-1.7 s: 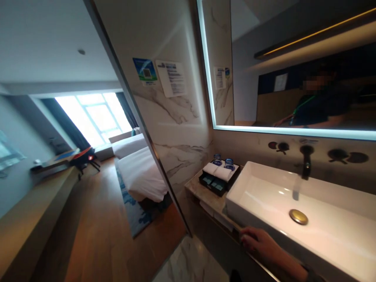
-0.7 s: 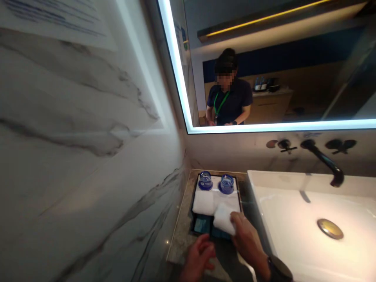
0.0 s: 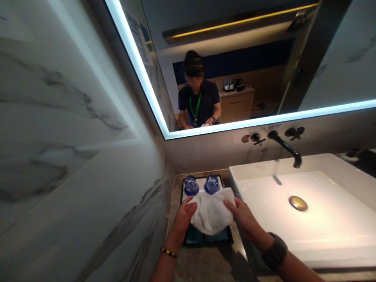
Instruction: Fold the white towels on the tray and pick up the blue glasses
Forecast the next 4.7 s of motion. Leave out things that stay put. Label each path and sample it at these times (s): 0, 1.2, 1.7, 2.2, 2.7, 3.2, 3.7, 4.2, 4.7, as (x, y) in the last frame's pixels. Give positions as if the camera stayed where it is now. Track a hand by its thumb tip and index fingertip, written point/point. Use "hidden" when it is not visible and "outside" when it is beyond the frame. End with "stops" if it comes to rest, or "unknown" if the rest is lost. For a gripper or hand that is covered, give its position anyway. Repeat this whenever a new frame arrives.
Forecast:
white hand towel: (211, 211) (194, 216) (199, 181) (203, 216) (204, 210) (204, 209) (204, 208) (201, 214) (204, 215)
left hand: (199, 203)/(195, 198) (190, 185)/(189, 189) (154, 181)/(155, 182) (173, 242)/(178, 241) (179, 208)/(181, 209) (181, 195)/(183, 189) (180, 194)/(184, 191) (172, 226)/(180, 223) (182, 211)/(185, 202)
right hand: (223, 201)/(220, 202) (203, 194)/(200, 182) (230, 165)/(224, 170) unknown

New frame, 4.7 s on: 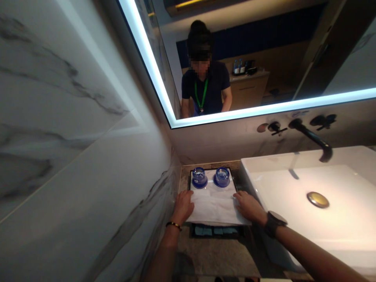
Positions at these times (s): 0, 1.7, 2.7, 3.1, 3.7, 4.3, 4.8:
white hand towel: (215, 209) (231, 206) (230, 200) (228, 199) (229, 204) stops
white hand towel: (200, 202) (200, 202) (200, 202) (200, 202) (202, 202) (213, 207) (222, 203)
left hand: (190, 203)/(193, 194) (225, 224)/(232, 216) (223, 192)/(221, 186) (227, 197)/(225, 189) (192, 209)/(196, 205) (210, 240)/(203, 214) (190, 207)/(193, 199)
right hand: (240, 204)/(235, 198) (233, 205)/(234, 216) (239, 198)/(237, 202) (239, 197)/(238, 200) (218, 213)/(215, 224) (218, 200)/(215, 198) unknown

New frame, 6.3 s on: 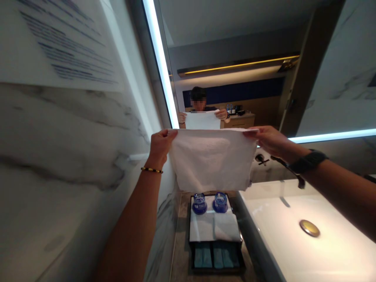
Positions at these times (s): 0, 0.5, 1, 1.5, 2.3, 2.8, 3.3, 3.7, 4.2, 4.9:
white hand towel: (213, 159) (208, 209) (215, 223) (216, 223) (214, 225) (216, 230) (216, 230) (199, 251) (200, 232) (203, 231)
right hand: (242, 134)/(241, 136) (241, 207)/(241, 215) (238, 218)/(239, 226) (235, 210)/(235, 204) (239, 217)/(237, 219) (245, 225)/(239, 223) (238, 217)/(235, 215) (205, 213)/(199, 209) (206, 257)/(200, 260) (209, 233)/(208, 238)

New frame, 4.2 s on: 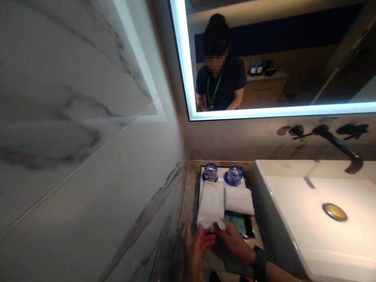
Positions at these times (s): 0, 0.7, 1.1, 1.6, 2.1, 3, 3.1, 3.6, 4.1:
white hand towel: (211, 205) (216, 203) (221, 200) (220, 192) (226, 190) (220, 196) stops
blue glass tumbler: (210, 172) (210, 172) (210, 172) (210, 172) (210, 172) (206, 168) (206, 161) (225, 71) (228, 28)
blue glass tumbler: (234, 175) (234, 175) (234, 175) (234, 175) (234, 175) (248, 163) (249, 162) outside outside
left hand: (202, 227)/(193, 220) (208, 216)/(214, 210) (208, 209)/(213, 206) (207, 185)/(204, 179) (208, 178)/(205, 175) (202, 166)/(203, 170) (197, 162)/(204, 165) (196, 99)/(217, 91) (193, 87)/(223, 67)
right hand: (216, 228)/(209, 227) (220, 205)/(218, 208) (225, 202)/(219, 200) (223, 207)/(221, 196) (232, 192)/(229, 184) unknown

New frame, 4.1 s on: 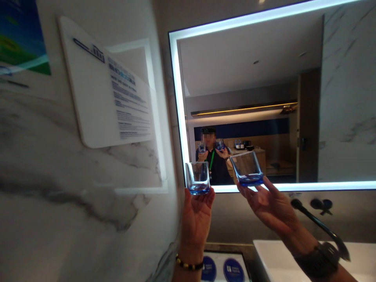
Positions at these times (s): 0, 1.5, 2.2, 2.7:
blue glass tumbler: (198, 178) (196, 184) (201, 184) (195, 205)
blue glass tumbler: (247, 169) (238, 194) (252, 171) (236, 218)
left hand: (189, 188)/(199, 185) (191, 194)/(197, 190) (196, 194)/(200, 187) (190, 214)/(196, 209)
right hand: (262, 181)/(246, 174) (246, 200)/(248, 200) (253, 184)/(269, 173) (242, 220)/(246, 212)

